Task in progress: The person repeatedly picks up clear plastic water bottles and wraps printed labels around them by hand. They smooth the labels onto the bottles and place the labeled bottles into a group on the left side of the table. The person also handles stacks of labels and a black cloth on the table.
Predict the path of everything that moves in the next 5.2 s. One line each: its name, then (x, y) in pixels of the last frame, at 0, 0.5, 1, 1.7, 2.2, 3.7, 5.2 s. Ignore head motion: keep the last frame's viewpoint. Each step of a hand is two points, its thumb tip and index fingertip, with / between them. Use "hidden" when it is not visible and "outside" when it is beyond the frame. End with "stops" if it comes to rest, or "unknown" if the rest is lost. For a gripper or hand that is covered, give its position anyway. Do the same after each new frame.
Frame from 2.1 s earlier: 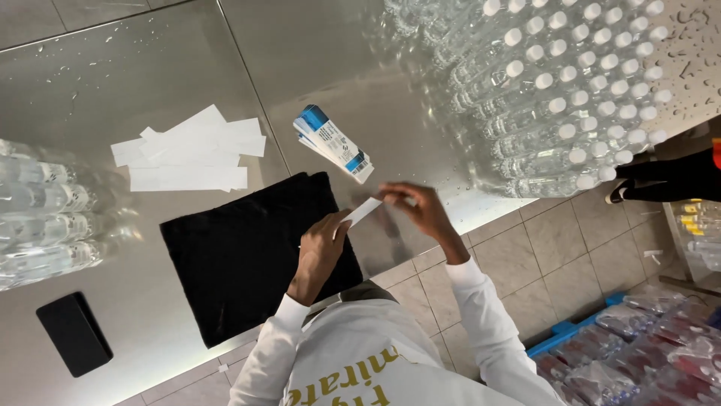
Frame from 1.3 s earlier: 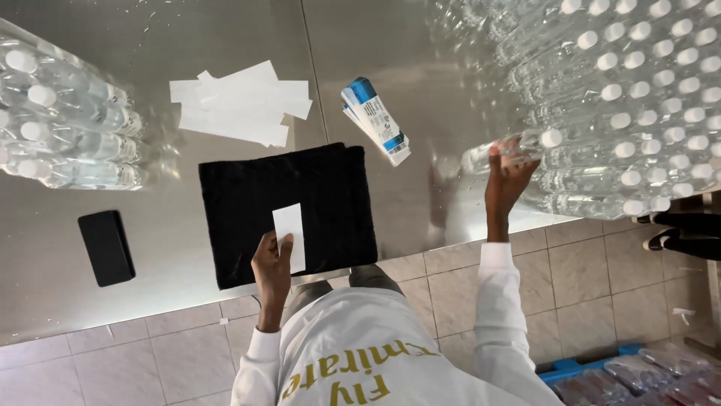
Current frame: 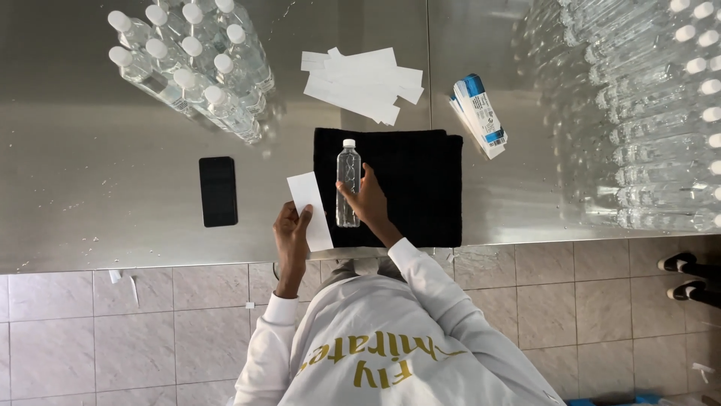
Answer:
clear water bottle with white cap: (348, 185) (398, 192) stops
blue and white printed label: (310, 211) (360, 207) (390, 193) (402, 197) (404, 202) (392, 210) (453, 170)
left hand: (305, 209)/(306, 207) (351, 200)/(357, 204) (375, 193)/(383, 195) (372, 188)/(369, 181) (384, 200)/(383, 197) (398, 200)/(404, 190) (434, 154)/(442, 144)
right hand: (338, 182)/(366, 167) (386, 191)/(412, 175) (383, 202)/(391, 175) (394, 356)/(344, 342) (397, 207)/(399, 186) (411, 203)/(411, 192) (457, 163)/(459, 158)

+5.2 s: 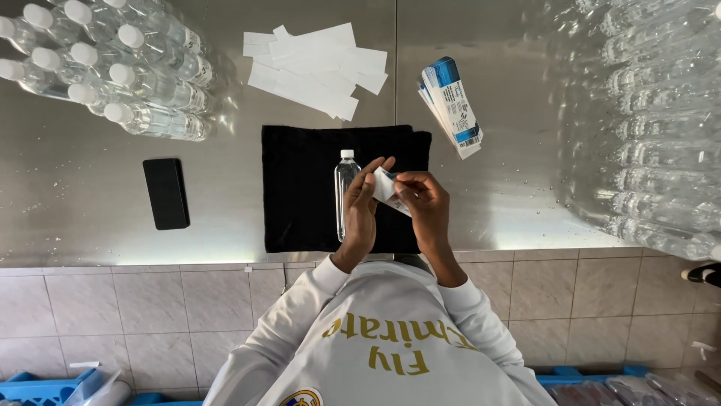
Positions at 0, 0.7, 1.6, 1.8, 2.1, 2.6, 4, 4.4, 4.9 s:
clear water bottle with white cap: (348, 196) (348, 196) (348, 196) (348, 196) (348, 196) (348, 196) (348, 196) (348, 196) (296, 227)
blue and white printed label: (391, 192) (433, 179) (321, 209) (329, 240) (346, 234) (339, 228) (346, 223) (339, 220) (319, 251)
white backing paper strip: (381, 183) (315, 61) (315, 61) (315, 61) (315, 61) (315, 61) hidden hidden hidden
left hand: (368, 174)/(382, 159) (323, 139)/(322, 127) (307, 226)/(308, 211) (324, 242)/(321, 205) (322, 243)/(310, 208) (326, 230)/(327, 247) (338, 221)/(331, 235) (336, 219)/(334, 227) (280, 236)/(261, 196)
right hand: (396, 184)/(400, 177) (430, 191)/(437, 191) (369, 231)/(374, 224) (343, 242)/(357, 221) (346, 236)/(352, 227) (363, 231)/(375, 218) (363, 221)/(370, 219) (344, 226)/(370, 217) (312, 268)/(339, 217)

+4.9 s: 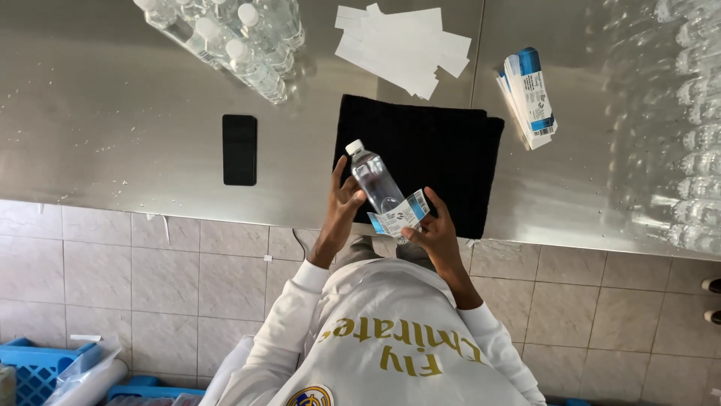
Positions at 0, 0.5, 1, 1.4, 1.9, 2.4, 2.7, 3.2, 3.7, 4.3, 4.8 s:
clear water bottle with white cap: (381, 189) (367, 194) (381, 200) (432, 207) (469, 203) (396, 222) (310, 155) (287, 77) (290, 14) outside outside
clear water bottle with white cap: hidden hidden hidden hidden hidden hidden hidden hidden hidden outside (697, 34)
blue and white printed label: (401, 215) (385, 208) (397, 226) (395, 205) (435, 188) (388, 211) (348, 158) (295, 86) (300, 29) (296, 21) (296, 21)
left hand: (368, 194)/(343, 159) (380, 175)/(359, 166) (396, 187)/(377, 162) (465, 239)/(459, 173) (434, 206)/(432, 177) (405, 215)/(395, 189) (344, 151)/(314, 144) (315, 82)/(252, 89) (288, 35)/(220, 78) (333, 124)/(280, 123) (376, 158)/(344, 147)
right hand: (397, 229)/(424, 184) (378, 240)/(398, 196) (399, 227)/(400, 190) (408, 211)/(440, 176) (445, 196)/(473, 183) (383, 241)/(392, 199) (392, 216)/(398, 187) (435, 212)/(444, 189) (500, 209)/(508, 190) outside (716, 17)/outside

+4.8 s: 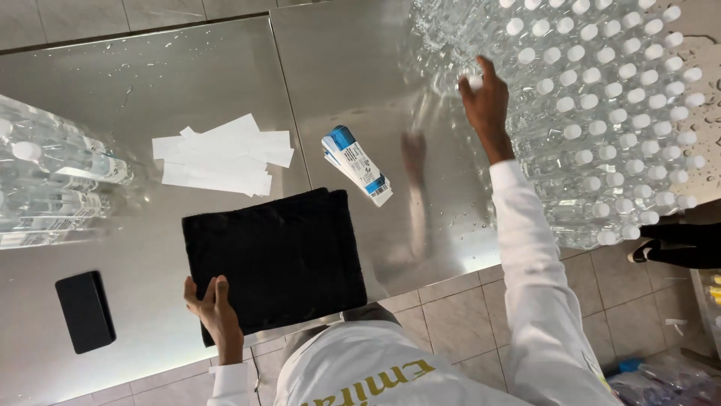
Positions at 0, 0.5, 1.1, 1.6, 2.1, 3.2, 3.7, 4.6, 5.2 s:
clear water bottle with white cap: (453, 90) (355, 259) (274, 267) (205, 280) (237, 278) (259, 272) stops
blue and white printed label: hidden hidden hidden hidden (354, 172) (304, 294) (277, 302) (221, 319) (252, 307)
white backing paper strip: hidden hidden hidden hidden hidden hidden hidden (196, 339) (228, 330)
left hand: (221, 280)/(188, 278) (249, 265)/(230, 248) (174, 325)/(160, 310) (213, 289)/(190, 272) (243, 285)/(237, 270) (303, 280)/(306, 268) (260, 296)/(266, 283) (202, 288)/(199, 269) (216, 319)/(248, 300)
right hand: (461, 75)/(478, 54) (351, 214)/(369, 223) (285, 267)/(288, 268) (300, 269)/(303, 265) (381, 212)/(375, 197) (311, 284)/(303, 260) (272, 299)/(271, 278) (245, 370)/(240, 363) (267, 306)/(266, 301)

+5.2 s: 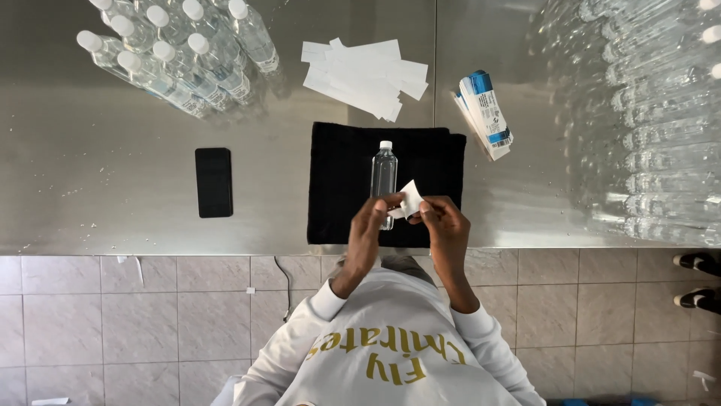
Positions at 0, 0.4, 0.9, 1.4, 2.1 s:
blue and white printed label: (408, 201) (405, 202) (481, 156) (399, 185) (389, 209)
white backing paper strip: (400, 208) (397, 198) (343, 76) (346, 82) (346, 82)
left hand: (380, 199)/(400, 195) (383, 192)/(398, 202) (305, 82)/(302, 83) (380, 183)/(387, 181) (377, 206)/(377, 210)
right hand: (422, 203)/(418, 200) (416, 200)/(411, 195) (513, 173)/(508, 162) (436, 207)/(421, 210) (407, 215)/(404, 219)

